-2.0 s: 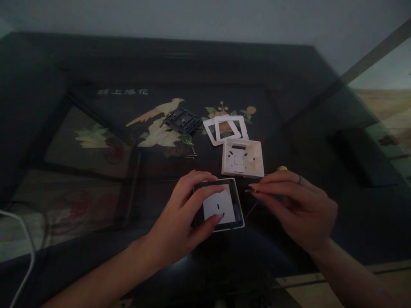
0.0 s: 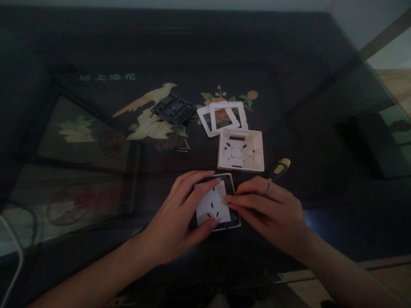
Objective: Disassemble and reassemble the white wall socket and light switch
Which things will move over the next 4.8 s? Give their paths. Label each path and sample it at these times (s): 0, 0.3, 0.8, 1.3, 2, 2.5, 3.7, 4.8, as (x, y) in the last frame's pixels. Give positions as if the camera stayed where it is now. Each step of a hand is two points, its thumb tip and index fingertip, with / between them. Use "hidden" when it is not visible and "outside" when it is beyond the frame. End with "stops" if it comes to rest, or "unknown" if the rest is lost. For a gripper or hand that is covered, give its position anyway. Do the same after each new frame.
yellow and black screwdriver: (278, 170) (278, 170) (278, 170) (278, 170) (278, 170) (278, 170) (313, 178) (328, 189)
right hand: (233, 202)/(228, 203) (232, 200)/(229, 203) (232, 202)/(227, 199) (233, 197)/(229, 199) (236, 196)/(234, 197) (230, 196)/(232, 194) (318, 148)/(320, 137) (371, 192)/(380, 156)

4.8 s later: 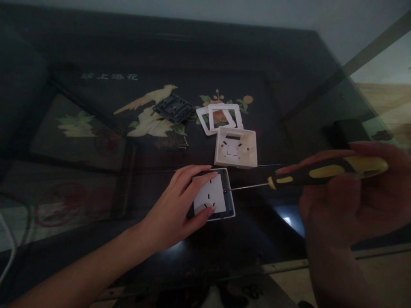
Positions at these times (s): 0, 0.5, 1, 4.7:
yellow and black screwdriver: (308, 175) (315, 191) hidden hidden
right hand: (338, 172)/(345, 144) (299, 203)/(301, 171) unknown

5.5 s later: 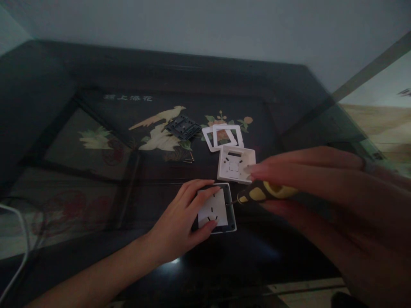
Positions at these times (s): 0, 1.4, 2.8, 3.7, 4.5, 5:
left hand: (211, 217)/(219, 190) (218, 228)/(222, 190) (214, 222)/(219, 187) stops
right hand: (271, 203)/(258, 169) (268, 205)/(258, 176) (276, 193)/(258, 165) (270, 201)/(268, 182) unknown

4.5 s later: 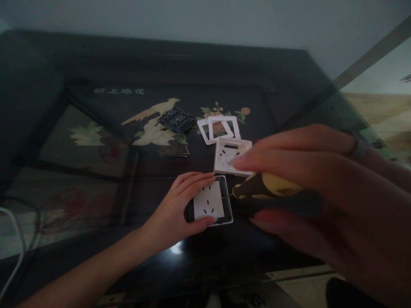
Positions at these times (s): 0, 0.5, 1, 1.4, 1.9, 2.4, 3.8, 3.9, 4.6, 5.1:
left hand: (212, 217)/(216, 178) (210, 216)/(215, 178) (210, 216)/(215, 177) (210, 212)/(215, 180) (205, 201)/(216, 182) (206, 202)/(216, 181) (208, 207)/(215, 180) stops

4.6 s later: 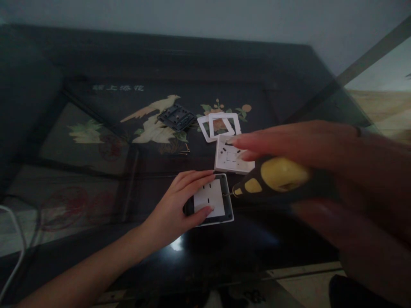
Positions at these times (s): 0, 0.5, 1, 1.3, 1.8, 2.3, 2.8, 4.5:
yellow and black screwdriver: hidden hidden hidden hidden (261, 175) (265, 191) hidden (277, 196)
left hand: (209, 206)/(216, 178) (208, 206)/(215, 179) (208, 206)/(215, 179) (208, 204)/(216, 180) (208, 205)/(215, 179) (209, 206)/(215, 178) (208, 204)/(215, 179) (194, 193)/(205, 177)

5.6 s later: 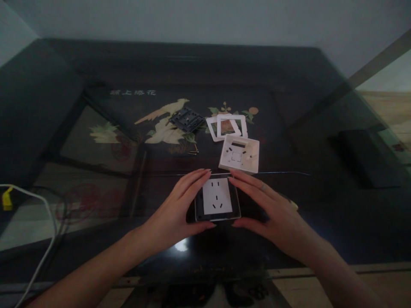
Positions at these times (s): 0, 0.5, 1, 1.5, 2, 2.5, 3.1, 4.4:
small metal screw: hidden hidden hidden hidden hidden (192, 153) (192, 157) (199, 187)
left hand: (211, 223)/(213, 174) (211, 218)/(213, 175) (209, 216)/(212, 176) (210, 216)/(213, 177) (214, 225)/(212, 174) (193, 154)/(194, 151) (193, 158)/(193, 158) (197, 186)/(199, 185)
right hand: (239, 212)/(228, 182) (231, 216)/(225, 175) (231, 216)/(224, 182) (231, 216)/(224, 187) (230, 219)/(224, 182) (250, 195)/(244, 181) (251, 193)/(243, 183) (234, 217)/(225, 182)

